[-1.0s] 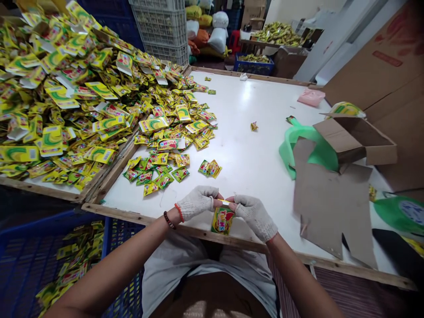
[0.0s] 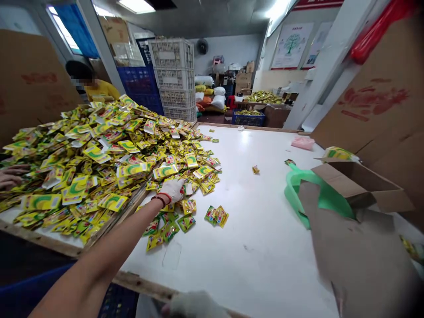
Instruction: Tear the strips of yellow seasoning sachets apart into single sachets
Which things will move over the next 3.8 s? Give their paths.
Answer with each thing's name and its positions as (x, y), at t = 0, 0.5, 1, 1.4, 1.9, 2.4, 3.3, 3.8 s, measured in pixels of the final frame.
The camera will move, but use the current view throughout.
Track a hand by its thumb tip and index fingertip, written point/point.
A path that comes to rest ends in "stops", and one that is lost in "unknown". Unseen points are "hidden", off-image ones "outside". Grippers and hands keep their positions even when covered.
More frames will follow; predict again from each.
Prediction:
small yellow sachet box: (185, 187) (227, 261) (221, 280) (220, 282) (217, 283) hidden hidden hidden
small yellow sachet box: hidden (142, 184) (142, 184) (142, 184) (142, 184) (147, 179) (245, 260) (249, 287)
left hand: (187, 189)/(186, 182) (226, 260)/(222, 241) (218, 262)/(219, 263) (219, 257)/(219, 261) (210, 260)/(214, 253) (147, 185)/(147, 178) (239, 247)/(233, 230) (242, 267)/(241, 271)
right hand: outside/(163, 315) (236, 256)/(238, 248) (232, 261)/(228, 253) (227, 257)/(222, 259) (229, 265)/(223, 259) unknown

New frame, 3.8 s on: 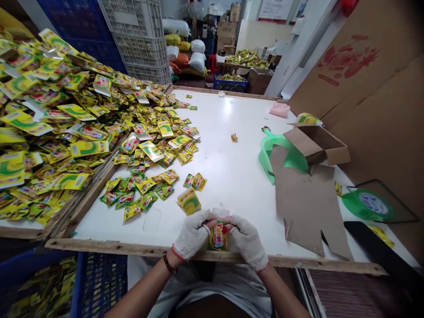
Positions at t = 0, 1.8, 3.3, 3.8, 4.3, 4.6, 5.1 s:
small yellow sachet box: (189, 202) (189, 212) (201, 242) hidden hidden hidden hidden
small yellow sachet box: (70, 181) (70, 181) (70, 181) (131, 193) (189, 205) (203, 226) (199, 231)
left hand: (216, 220)/(216, 223) (184, 203)/(178, 198) (186, 254)/(193, 248) (79, 182)/(75, 174) (170, 212)/(167, 206) (195, 215)/(191, 209) (195, 220)/(193, 213)
right hand: (228, 224)/(223, 221) (191, 211)/(187, 203) (208, 243)/(205, 232) unknown

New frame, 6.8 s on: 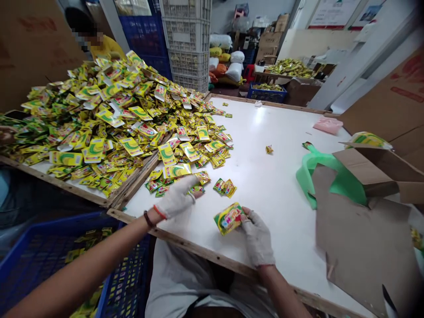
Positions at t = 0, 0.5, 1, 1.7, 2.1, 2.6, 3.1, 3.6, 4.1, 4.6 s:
small yellow sachet box: (229, 218) (213, 214) hidden hidden hidden hidden hidden hidden hidden hidden
small yellow sachet box: (177, 170) (177, 170) (177, 170) (214, 217) (225, 232) (223, 239) (222, 239) (114, 277) hidden hidden
small yellow sachet box: (167, 155) (167, 155) (167, 155) (167, 155) (167, 155) (167, 155) (167, 155) (178, 171) (223, 213) (218, 234)
left hand: (199, 193)/(201, 180) (210, 213)/(211, 208) (108, 216)/(124, 204) (212, 208)/(202, 199) (223, 224)/(221, 219) (222, 220)/(222, 222) (219, 229)/(219, 236) (182, 178)/(174, 167) (221, 217)/(221, 208) (219, 223)/(220, 219)
right hand: (238, 216)/(235, 210) (220, 219)/(218, 209) (175, 200)/(168, 194) (221, 212)/(213, 203) (234, 228)/(235, 217) (233, 222)/(227, 218) (234, 237)/(224, 229) (177, 255)/(171, 248) (227, 214)/(224, 207) (228, 228)/(226, 221)

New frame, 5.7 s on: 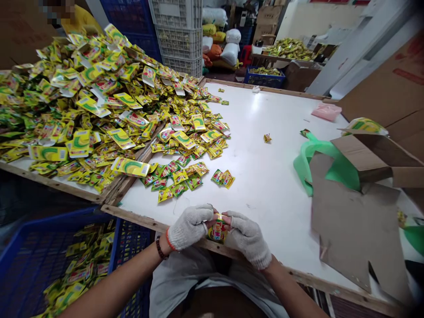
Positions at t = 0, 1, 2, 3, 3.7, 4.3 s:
small yellow sachet box: (217, 229) (208, 216) (216, 223) (203, 205) (221, 220) (223, 209)
bunch of yellow and green sachets: (223, 178) (223, 178) (225, 181) (219, 179) (234, 219) hidden
left hand: (217, 221)/(220, 227) (205, 209)/(199, 210) (213, 176)/(213, 177) (201, 212)/(202, 197) (216, 226)/(222, 211) (220, 217)/(224, 202)
right hand: (229, 228)/(221, 220) (210, 216)/(203, 210) (231, 181)/(228, 173) (221, 181)/(221, 176) (231, 212)/(230, 217) (231, 209)/(226, 210)

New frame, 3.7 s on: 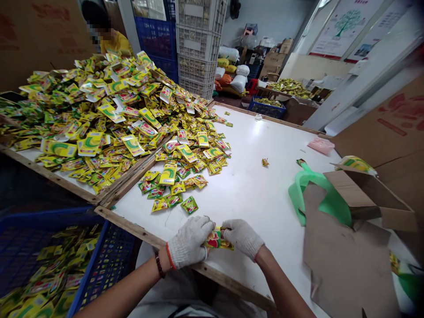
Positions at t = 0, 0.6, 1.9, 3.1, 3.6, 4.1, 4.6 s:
small yellow sachet box: (213, 238) (216, 227) (212, 246) hidden hidden hidden hidden
small yellow sachet box: (168, 173) (168, 173) (168, 173) (212, 222) (219, 241) (221, 249) (222, 252)
left hand: (207, 244)/(215, 229) (212, 234)/(218, 220) (216, 225)/(212, 230) (209, 219)/(214, 214) (217, 232)/(213, 222) (222, 235)/(224, 229) (225, 230)/(221, 235)
right hand: (224, 231)/(222, 236) (224, 227)/(218, 228) (223, 228)/(218, 228) (217, 220)/(214, 215) (226, 240)/(228, 225) (233, 232)/(229, 227) (229, 232)/(222, 232)

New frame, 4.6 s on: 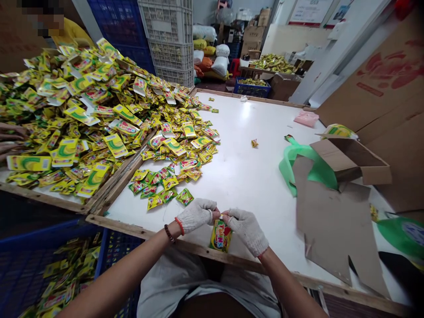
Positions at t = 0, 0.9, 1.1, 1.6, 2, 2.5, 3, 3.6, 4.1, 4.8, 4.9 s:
small yellow sachet box: (189, 164) (192, 162) (206, 188) (214, 206) (214, 227) (208, 232) (208, 233) (205, 232) (206, 232) (200, 216) (140, 257)
left hand: (220, 214)/(217, 219) (192, 168)/(193, 162) (198, 184)/(205, 184) (213, 203)/(203, 197) (214, 218)/(214, 208) (208, 212)/(208, 215) (205, 223)/(206, 228) (206, 225)/(211, 224) (206, 225)/(207, 211) (186, 184)/(187, 177) (175, 163)/(175, 158)
right hand: (225, 215)/(219, 216) (190, 243)/(184, 232) (222, 201)/(223, 188) (218, 210)/(220, 205) (224, 221)/(221, 212) (218, 216)/(211, 213) (218, 228)/(210, 222) (219, 233)/(210, 219) (212, 221)/(206, 217) (205, 216)/(200, 214) (179, 241)/(173, 234)

